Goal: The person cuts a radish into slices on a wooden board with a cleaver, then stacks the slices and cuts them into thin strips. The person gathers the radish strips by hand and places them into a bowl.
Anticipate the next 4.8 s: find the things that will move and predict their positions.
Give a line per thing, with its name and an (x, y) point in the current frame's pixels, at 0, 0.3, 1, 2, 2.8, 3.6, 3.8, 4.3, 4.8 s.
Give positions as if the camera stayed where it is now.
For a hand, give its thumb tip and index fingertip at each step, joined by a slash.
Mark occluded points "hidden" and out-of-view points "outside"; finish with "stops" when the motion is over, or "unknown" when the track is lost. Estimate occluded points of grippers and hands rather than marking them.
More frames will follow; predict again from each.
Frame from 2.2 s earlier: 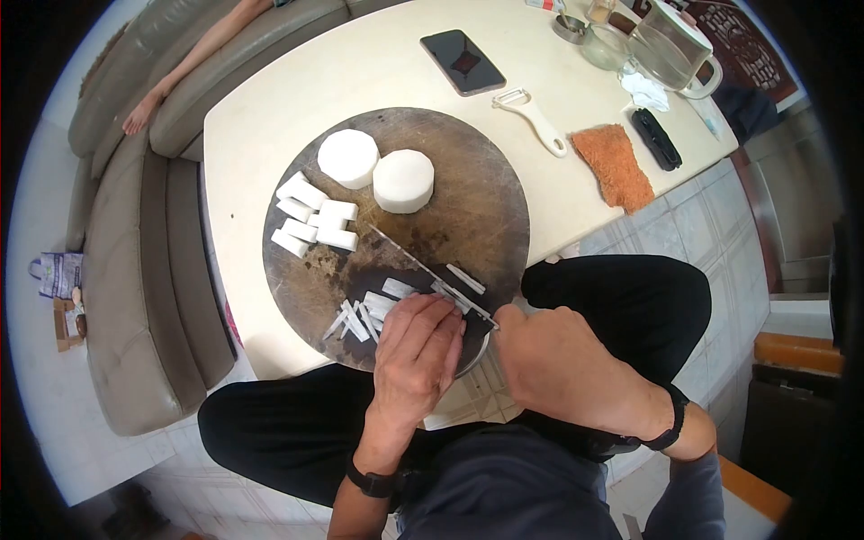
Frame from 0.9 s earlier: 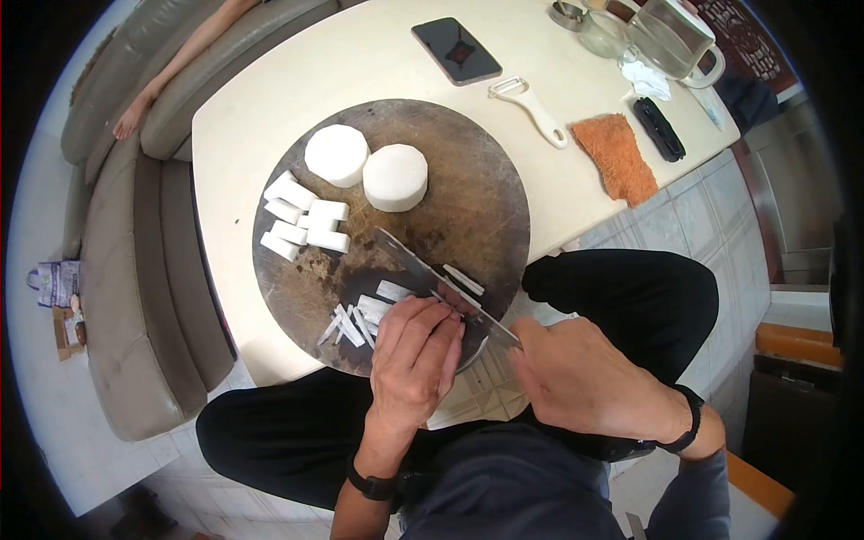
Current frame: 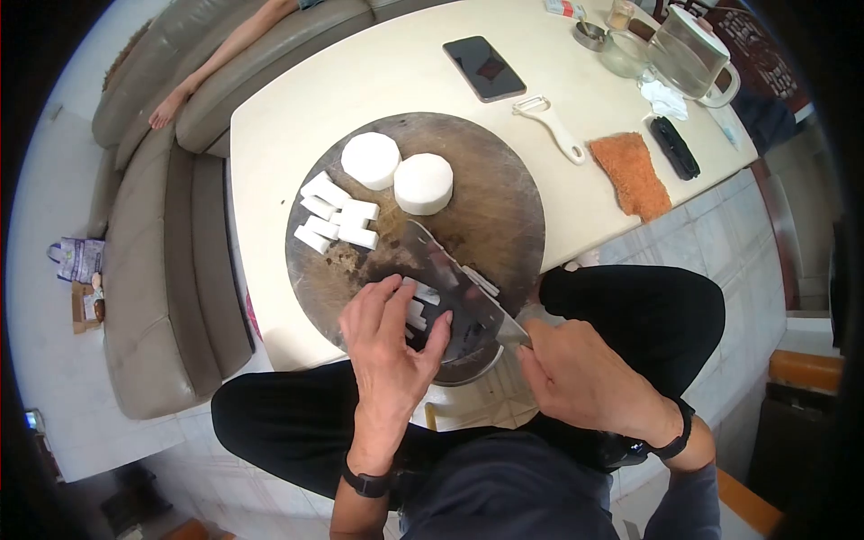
steel cleaver with black handle: (459, 286) (472, 269) (443, 306) (453, 301) (455, 293) (455, 278) (446, 301) (466, 287) (452, 315)
flat white radish slice: (424, 292) (437, 298) hidden (452, 304) (451, 306) hidden hidden hidden hidden
flat white radish slice: (414, 309) (414, 309) hidden hidden hidden (434, 327) (428, 318) (451, 307) hidden
left hand: (435, 318)/(412, 286) (435, 315)/(423, 293) (452, 332)/(449, 319) (454, 329)/(452, 320) (454, 328)/(452, 319) (449, 333)/(435, 313) (432, 336)/(415, 307) (450, 327)/(447, 309) (448, 340)/(447, 324)
right hand: (523, 355)/(540, 358) (527, 338)/(541, 341) (525, 387)/(529, 370) (530, 384)/(539, 365) (530, 378)/(538, 361) (526, 357)/(533, 347) (522, 370)/(532, 363) (530, 354)/(546, 353) (548, 384)/(551, 365)

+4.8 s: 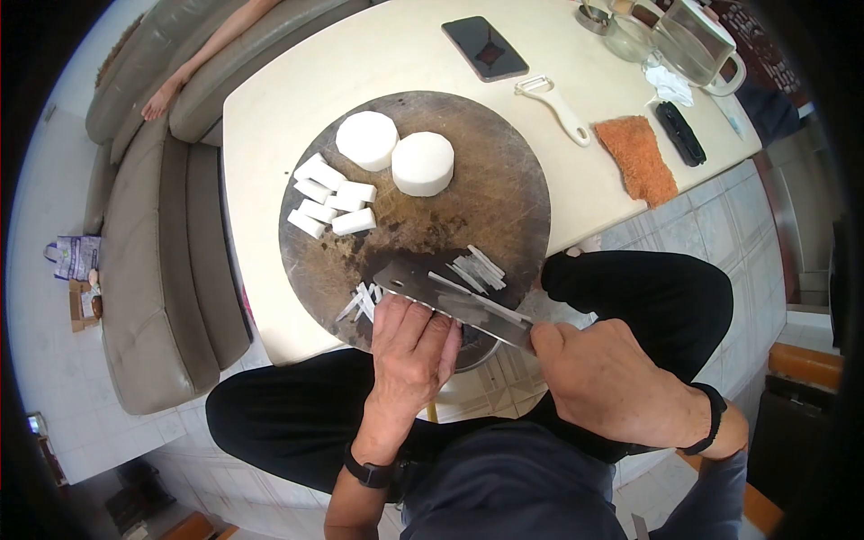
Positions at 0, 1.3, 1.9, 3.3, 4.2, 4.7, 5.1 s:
steel cleaver with black handle: (454, 301) (434, 294) (432, 279) (426, 258) (450, 263) (447, 267) (451, 261)
flat white radish slice: hidden hidden hidden hidden hidden (419, 307) (443, 289)
left hand: (449, 327)/(448, 310) (453, 326)/(450, 314) (453, 324)/(450, 310) (446, 321)/(450, 305) (420, 314)/(413, 294) (401, 318)/(413, 281) (421, 322)/(434, 283)
right hand: (555, 374)/(558, 354) (534, 371)/(537, 353) (523, 353)/(525, 335) (510, 325)/(520, 317) (523, 318)/(535, 316) stops

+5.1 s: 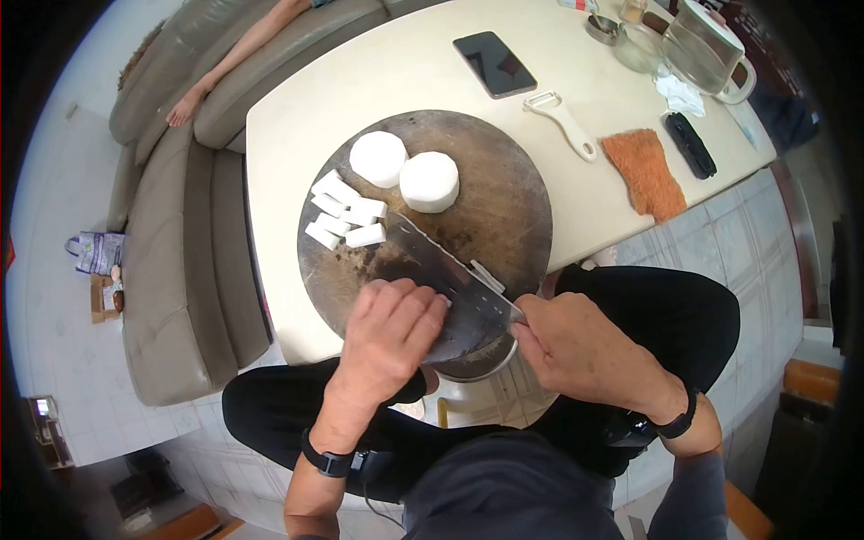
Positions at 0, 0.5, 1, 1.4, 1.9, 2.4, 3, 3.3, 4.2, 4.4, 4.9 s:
steel cleaver with black handle: (451, 275) (449, 292) (441, 307) (434, 283) (418, 298) (434, 303) (442, 276) (433, 293) (436, 285) stops
narrow white radish slice: hidden hidden hidden hidden hidden hidden hidden (416, 314) (431, 322) (432, 326) (436, 333)
left hand: (423, 331)/(435, 296) (444, 341)/(451, 321) (442, 343)/(447, 322) (442, 341)/(447, 320) (441, 343)/(444, 323) (440, 342)/(443, 324) (430, 337)/(426, 319) (415, 332)/(405, 311) (410, 343)/(422, 308) (417, 341)/(430, 309) (424, 351)/(432, 328)
right hand: (518, 333)/(531, 330) (523, 365)/(536, 358) (516, 390)/(520, 376) (502, 367)/(507, 353) (496, 374)/(498, 355) (512, 383)/(518, 369) (500, 349)/(515, 347) (499, 364)/(515, 364) (498, 352)/(517, 353) stops

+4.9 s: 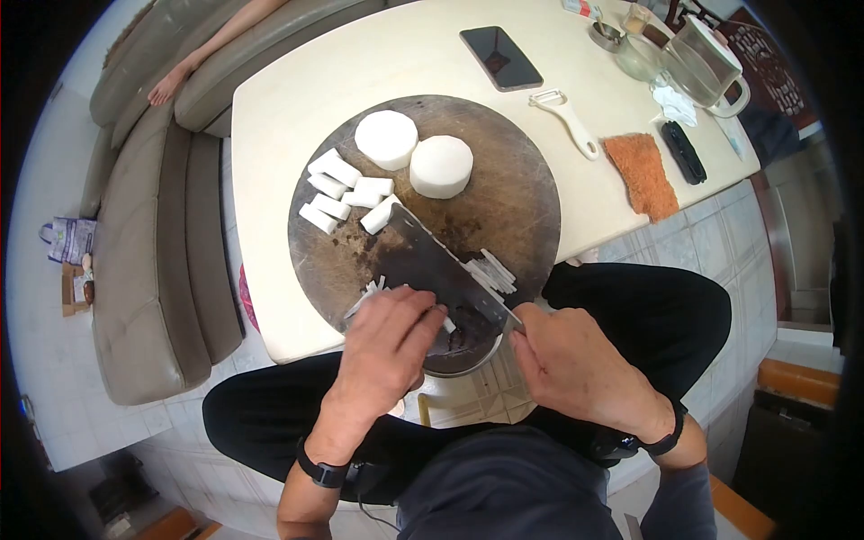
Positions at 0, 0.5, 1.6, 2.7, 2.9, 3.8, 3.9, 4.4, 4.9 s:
steel cleaver with black handle: (450, 269) (451, 273) (442, 295) (499, 244) (500, 249) (569, 298) (550, 315) (496, 361) (513, 409)
bunch of thin radish strips: (491, 273) (491, 273) (491, 273) (491, 273) (491, 273) (491, 273) (473, 284) (448, 288) (459, 353)
left hand: (433, 343)/(444, 318) (420, 327)/(419, 307) (431, 349)/(437, 330) (431, 288)/(430, 267) (405, 264)/(427, 241) (407, 282)/(410, 247) (411, 281)/(412, 249) (414, 280)/(407, 250) (433, 372)/(421, 335)
right hand: (514, 340)/(530, 340) (515, 347)/(528, 344) (504, 387)/(516, 374) (557, 319)/(562, 342) (562, 331)/(560, 354) (593, 359)/(590, 371) (579, 374)/(577, 387) (518, 410)/(511, 419) (537, 454)/(535, 466)

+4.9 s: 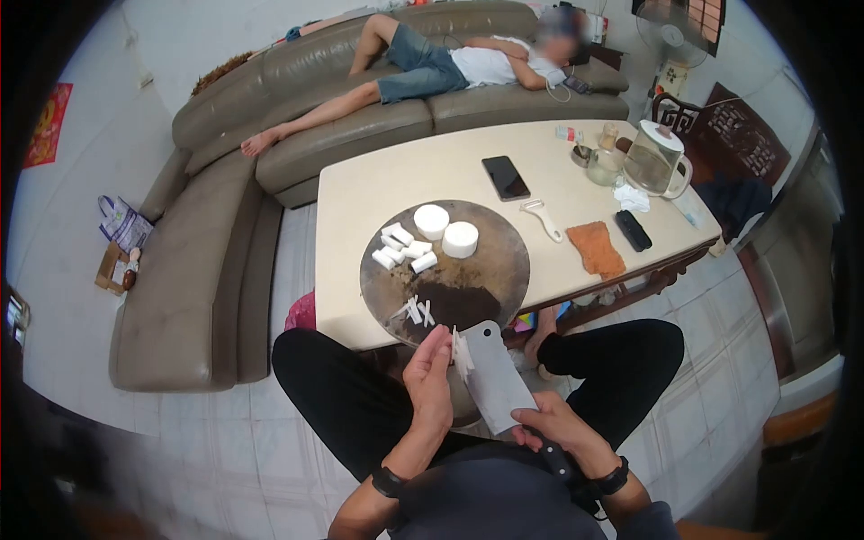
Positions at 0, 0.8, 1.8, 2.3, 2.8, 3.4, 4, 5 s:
steel cleaver with black handle: (495, 375) (492, 404) (517, 379) (552, 364) (575, 342) (526, 312) (480, 309) (477, 315)
bunch of thin radish strips: (462, 354) (459, 398) hidden hidden hidden hidden hidden hidden
narrow white radish slice: (427, 313) (427, 313) (427, 313) (427, 313) (434, 305) (470, 316) (466, 318) (465, 322)
left hand: (445, 345)/(439, 328) (459, 386)/(450, 376) (465, 378)/(465, 370) (424, 327)/(423, 309) (426, 320)/(432, 303) (452, 327)/(465, 307) (457, 338)/(467, 316) (458, 342)/(466, 320)
right hand: (514, 415)/(514, 429) (506, 422)/(509, 434) (526, 404)/(525, 408) (557, 397)/(555, 402) (576, 389)/(569, 391) (546, 356)/(540, 357) (528, 336)/(530, 328) (536, 331)/(534, 325)

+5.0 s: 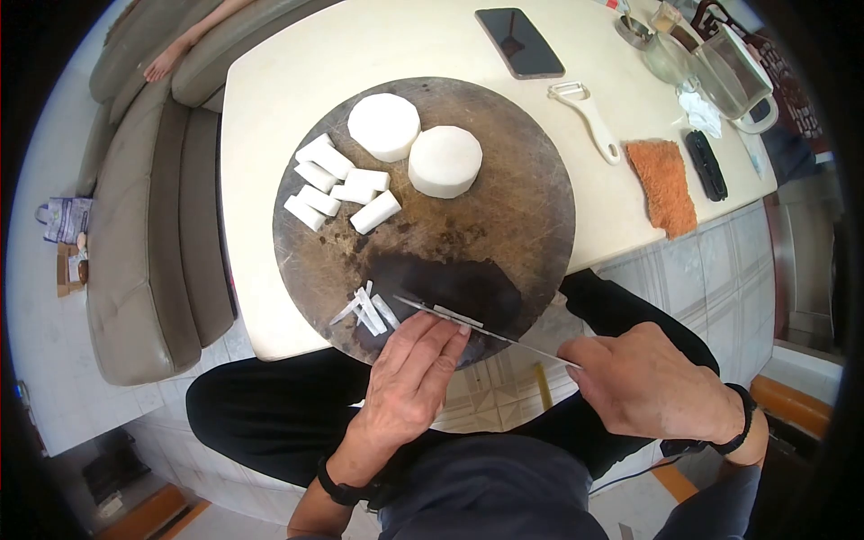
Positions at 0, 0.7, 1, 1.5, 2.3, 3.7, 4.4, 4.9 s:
steel cleaver with black handle: (479, 331) (459, 306) (465, 308) (464, 329) (448, 286) (455, 278) (458, 269) (448, 285)
narrow white radish slice: (385, 312) (385, 312) (385, 312) (385, 312) (385, 312) hidden hidden (453, 319)
left hand: (446, 363)/(459, 332) (445, 365)/(462, 333) (444, 367)/(462, 334) (444, 368)/(459, 336) (445, 363)/(463, 333) (379, 320)/(398, 293) (399, 315)/(421, 281) (444, 384)/(469, 340)
right hand: (581, 382)/(579, 366) (558, 380)/(563, 361) (563, 377)/(570, 363) (565, 397)/(573, 385) (536, 361)/(545, 350) (530, 343)/(543, 341) (528, 337)/(543, 336) (526, 356)/(540, 350)

